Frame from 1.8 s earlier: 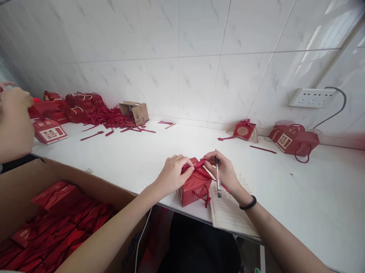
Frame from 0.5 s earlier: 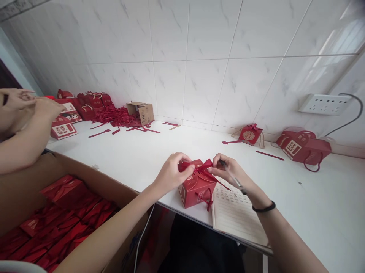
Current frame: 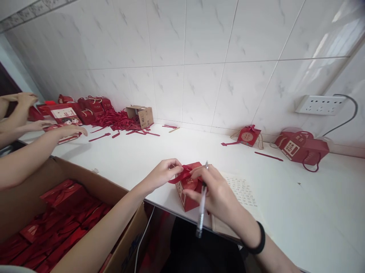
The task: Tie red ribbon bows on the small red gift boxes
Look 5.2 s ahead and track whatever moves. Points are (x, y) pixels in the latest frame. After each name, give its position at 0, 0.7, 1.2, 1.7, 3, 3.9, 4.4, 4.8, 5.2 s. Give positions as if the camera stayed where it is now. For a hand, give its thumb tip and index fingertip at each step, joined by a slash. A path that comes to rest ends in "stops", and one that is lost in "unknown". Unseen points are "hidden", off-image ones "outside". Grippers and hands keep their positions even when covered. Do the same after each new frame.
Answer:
red gift box with ribbon bow and cord handle: (190, 187) (187, 182) (192, 188) (192, 189) (197, 191) (196, 192) (197, 192) (192, 192) (192, 191)
clear pen with black cap: (202, 202) (183, 201) (210, 212) (208, 219) (236, 193) (253, 194) (222, 178) (217, 189) (229, 187)
left hand: (184, 167)/(182, 174) (178, 171)/(183, 172) (189, 173)/(186, 175) (183, 178)/(188, 173) (193, 177)/(193, 179) (189, 172)/(190, 171) (190, 170)/(185, 179) (186, 167)/(179, 177) (184, 167)/(178, 177)
right hand: (186, 186)/(192, 181) (185, 181)/(182, 183) (204, 191)/(202, 193) (201, 197)/(198, 198) (217, 176)/(223, 187) (232, 173)/(239, 182) (201, 166)/(210, 172) (198, 172)/(206, 176) (205, 173)/(213, 180)

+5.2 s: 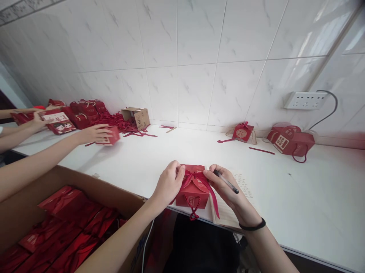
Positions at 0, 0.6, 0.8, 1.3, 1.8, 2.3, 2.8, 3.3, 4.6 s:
clear pen with black cap: (226, 181) (221, 184) (221, 184) (221, 183) (222, 180) (226, 179) (186, 213) (176, 203) (219, 183)
left hand: (184, 166)/(178, 175) (186, 170)/(182, 175) (185, 170)/(181, 175) (179, 172)/(176, 175) (185, 168)/(178, 177) (181, 170)/(177, 177) (191, 174)/(190, 177) (185, 169)/(190, 176) (183, 168)/(175, 180)
right hand: (204, 170)/(211, 176) (201, 169)/(207, 175) (201, 170)/(208, 175) (201, 170)/(208, 174) (203, 167)/(209, 174) (209, 165)/(211, 174) (181, 202)/(175, 208) (182, 191)/(173, 190) (205, 165)/(210, 172)

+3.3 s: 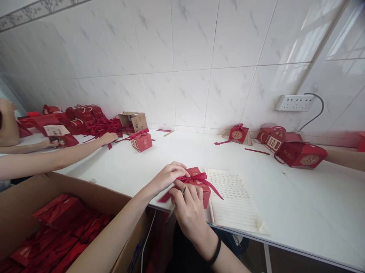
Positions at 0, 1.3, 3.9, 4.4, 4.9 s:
red gift box with ribbon bow and cord handle: (195, 187) (193, 192) hidden hidden (117, 207)
clear pen with black cap: (175, 206) (217, 185) hidden (154, 261) outside
left hand: (184, 172)/(189, 178) (181, 171)/(173, 183) unknown
right hand: (181, 193)/(172, 193) (203, 167)/(208, 174) unknown

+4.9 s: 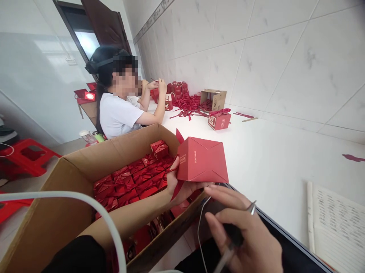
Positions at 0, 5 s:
red gift box with ribbon bow and cord handle: (202, 161) (144, 156)
left hand: (178, 156)/(201, 155) (145, 160)/(142, 148)

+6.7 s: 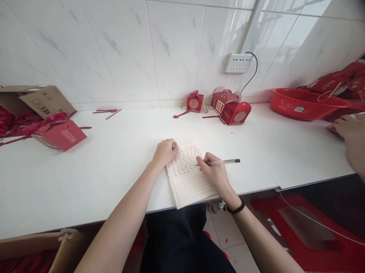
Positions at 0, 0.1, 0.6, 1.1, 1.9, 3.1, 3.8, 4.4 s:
clear pen with black cap: (220, 162) (219, 161) (218, 160) (217, 161) (228, 172) hidden (184, 144) (186, 147)
red gift box with ribbon bow and pale label: (60, 133) (60, 133) (60, 133) (60, 133) (77, 133) (125, 172) (150, 170) (150, 170)
left hand: (175, 147)/(177, 149) (175, 147)/(177, 149) (176, 147)/(178, 147) (176, 147)/(178, 148) (115, 128)/(111, 117) (108, 188)/(107, 149) (138, 156)/(141, 147) (143, 159)/(146, 160)
right hand: (197, 157)/(206, 167) (200, 159)/(208, 168) (202, 163)/(210, 168) (202, 163)/(211, 167) (218, 163)/(223, 175) unknown

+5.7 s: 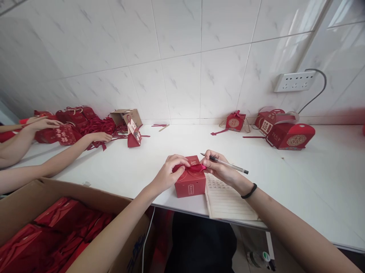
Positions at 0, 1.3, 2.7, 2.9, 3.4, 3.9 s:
red gift box with ribbon bow and pale label: (190, 178) (191, 178) (192, 178) (192, 179) (192, 184) (199, 189)
left hand: (183, 166)/(189, 168) (185, 168)/(188, 167) (188, 168)/(193, 161) (188, 169)/(191, 166) (190, 166)/(190, 170) (182, 173)/(191, 161)
right hand: (203, 161)/(209, 162) (203, 163)/(206, 160) (201, 163)/(207, 158) (201, 161)/(207, 157) (205, 162)/(209, 162) (204, 154)/(207, 154)

